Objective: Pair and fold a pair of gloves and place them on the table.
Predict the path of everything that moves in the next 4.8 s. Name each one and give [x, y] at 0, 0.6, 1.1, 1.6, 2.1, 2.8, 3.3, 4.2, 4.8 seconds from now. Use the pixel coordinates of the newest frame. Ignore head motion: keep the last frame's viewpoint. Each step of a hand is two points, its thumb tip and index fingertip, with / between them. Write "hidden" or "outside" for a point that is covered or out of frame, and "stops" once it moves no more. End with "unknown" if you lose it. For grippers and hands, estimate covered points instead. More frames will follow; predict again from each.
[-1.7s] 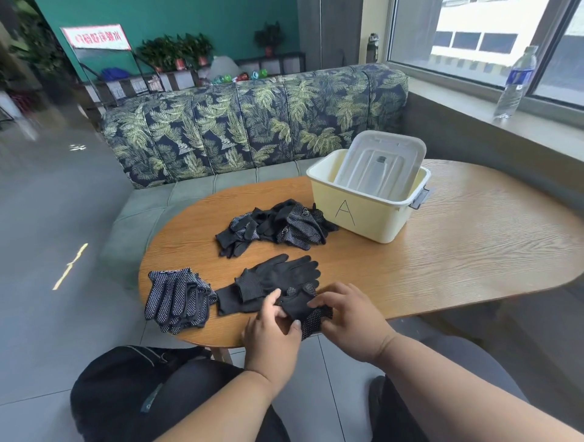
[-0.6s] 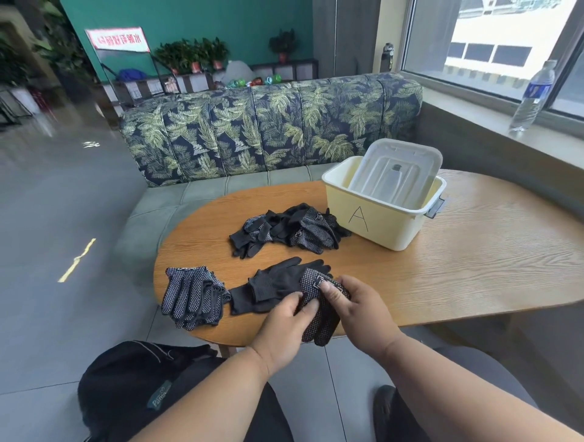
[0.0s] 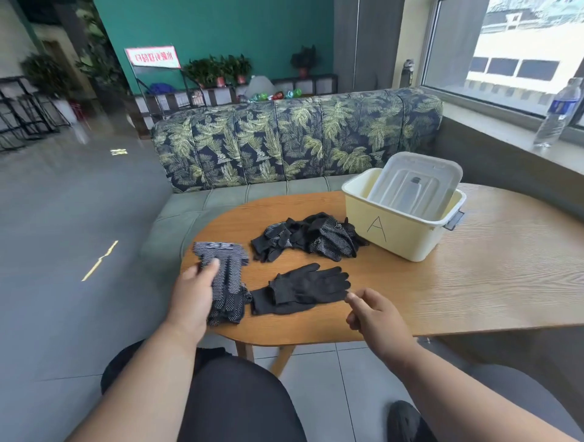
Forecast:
folded pair of black dotted gloves: [222, 271] [214, 283] [226, 280] [216, 289] stops
black dotted glove with white logo: [308, 283] [308, 283] [308, 283] [314, 283] [345, 297] [354, 306] [354, 303] [341, 302] [328, 325]
black dotted glove: [272, 303] [272, 303] [272, 303] [272, 303] [272, 303] [297, 286] [302, 297] [313, 292] [303, 308]
left hand: [220, 258]/[226, 262] [207, 270]/[212, 276] [220, 275]/[217, 261] [298, 305]/[289, 286] [345, 344]/[362, 323] [266, 312]/[278, 290] [264, 298]/[279, 296] [319, 283]/[310, 251] [317, 289]/[314, 268]
right hand: [348, 293]/[347, 308] [350, 303]/[349, 311] [353, 305]/[351, 311] [358, 305]/[356, 311] [351, 291]/[351, 294] [374, 314]/[357, 291] [383, 306]/[359, 290] [350, 282]/[339, 249] [326, 299]/[307, 261]

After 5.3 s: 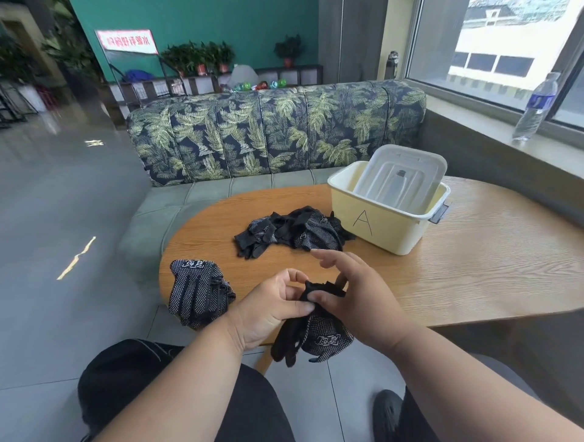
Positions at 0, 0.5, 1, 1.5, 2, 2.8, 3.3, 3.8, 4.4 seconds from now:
black dotted glove with white logo: [326, 330] [313, 322] [306, 314] [312, 313] [312, 299] [310, 301] [303, 275] [308, 304] [311, 304]
black dotted glove: [290, 334] [292, 319] [302, 287] [310, 287] hidden hidden [299, 308] hidden hidden
left hand: [313, 309]/[309, 284] [274, 275]/[275, 251] [278, 284]/[277, 273] [313, 334]/[299, 295] [294, 314]/[299, 292] [289, 312]/[293, 296] [266, 286]/[272, 272] [291, 330]/[290, 312] [283, 318]/[277, 293]
right hand: [313, 295]/[310, 254] [295, 283]/[313, 289] [341, 292]/[351, 304] [343, 308]/[352, 310] [324, 276]/[334, 281] [347, 273]/[339, 269] [331, 259]/[322, 257] [350, 286]/[340, 283] [351, 292]/[343, 290]

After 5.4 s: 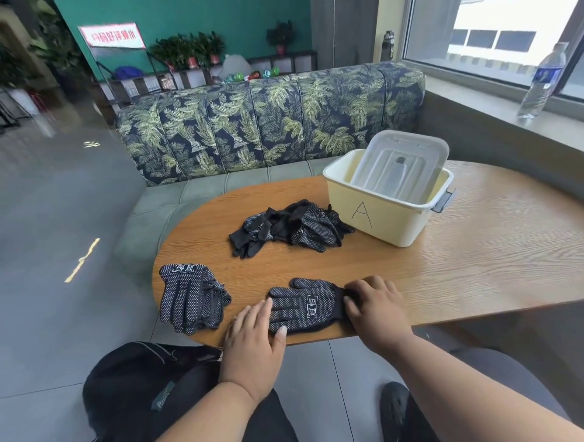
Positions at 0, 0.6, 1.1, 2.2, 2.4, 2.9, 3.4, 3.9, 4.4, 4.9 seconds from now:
left hand: [282, 326]/[270, 298] [294, 324]/[280, 288] [299, 332]/[282, 295] [278, 287]/[268, 293] [276, 284]/[272, 292] [277, 287]/[275, 275] [307, 277]/[303, 280] [307, 274]/[302, 257] [335, 311]/[312, 273] [314, 273]/[298, 268]
right hand: [346, 298]/[348, 291] [345, 297]/[345, 290] [340, 296]/[344, 286] [334, 299]/[340, 289] [334, 299]/[341, 292] [349, 296]/[352, 297] [350, 289]/[353, 296] [350, 287]/[360, 296] [348, 288]/[357, 288] [340, 297]/[331, 284]

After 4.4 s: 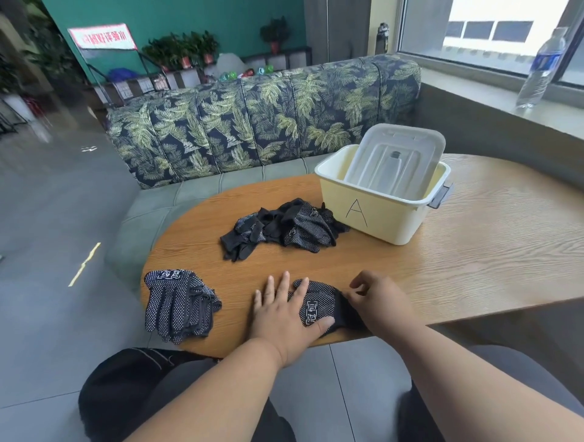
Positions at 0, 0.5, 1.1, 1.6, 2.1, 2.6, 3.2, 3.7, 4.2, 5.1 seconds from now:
black dotted glove with white logo: [314, 307] [313, 312] [312, 310] [323, 313] [312, 313] [297, 313] stops
left hand: [329, 315]/[305, 275] [306, 275]/[291, 270] [311, 278]/[303, 267] [324, 297]/[326, 296] [299, 304]/[292, 306] [289, 323]/[271, 323] [291, 323]/[279, 332] [291, 328]/[284, 316] [291, 324]/[282, 315] [280, 342]/[290, 321]
right hand: [343, 290]/[352, 290] [334, 300]/[324, 287] [335, 301]/[325, 287] [340, 291]/[331, 286] [329, 299]/[332, 288] [309, 316]/[325, 300] [304, 323]/[326, 302] stops

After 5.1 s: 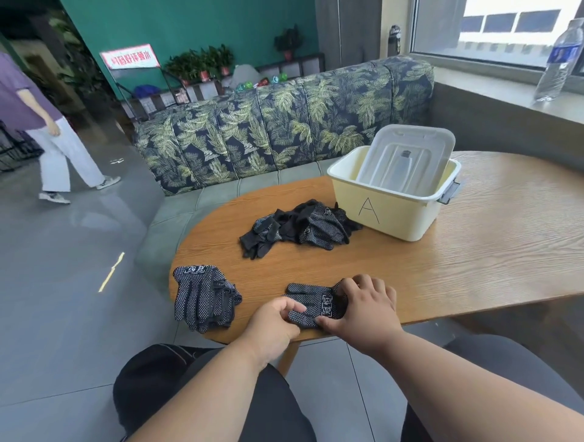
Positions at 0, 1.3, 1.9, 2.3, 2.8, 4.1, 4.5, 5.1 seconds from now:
black dotted glove with white logo: [313, 304] [323, 298] [325, 299] [330, 298] [319, 299] [294, 287] [179, 258] [194, 282]
left hand: [296, 331]/[305, 312] [356, 336]/[339, 298] [358, 337]/[342, 303] [352, 326]/[342, 300] [319, 299]/[307, 289] [286, 290]/[290, 281] [166, 258]/[173, 258] [183, 283]/[185, 280]
right hand: [316, 317]/[339, 294] [349, 295]/[365, 301] [346, 300]/[362, 304] [348, 294]/[350, 278] [346, 306]/[332, 290] [330, 290]/[333, 300] [334, 293]/[337, 303] [334, 296]/[338, 305]

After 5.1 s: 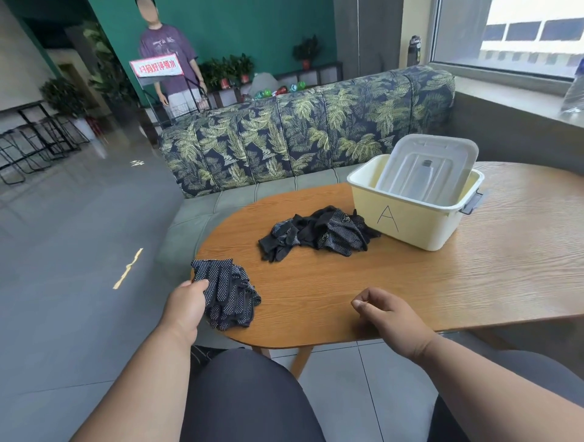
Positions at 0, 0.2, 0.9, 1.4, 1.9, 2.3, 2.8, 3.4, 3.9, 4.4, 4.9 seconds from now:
black dotted glove with white logo: [216, 282] [215, 283] [227, 281] [235, 274] [233, 278] [228, 272] stops
crumpled black dotted glove: [280, 239] [280, 239] [280, 239] [280, 239] [280, 239] [280, 239] [280, 239] [283, 235] [341, 269] [342, 270] [342, 278]
bunch of black dotted gloves: [338, 231] [338, 231] [338, 231] [338, 231] [338, 231] [338, 231] [338, 231] [338, 231] [338, 231] [350, 228] [348, 242]
left hand: [207, 281]/[208, 279] [208, 283]/[209, 283] [228, 279]/[230, 286] [231, 277]/[236, 277] [233, 257]/[211, 261] [316, 272]/[305, 255] [315, 268]/[292, 254] [304, 261]/[282, 252] [340, 267]/[341, 251] [352, 253]/[344, 206] [334, 247]/[339, 240]
right hand: [354, 301]/[357, 310] [355, 301]/[356, 309] [353, 301]/[357, 310] [352, 302]/[354, 309] [355, 296]/[358, 306] [361, 287]/[362, 298] [358, 288]/[362, 301] [359, 286]/[362, 298] [365, 282]/[367, 298] [377, 272]/[377, 272] [357, 290]/[362, 277]

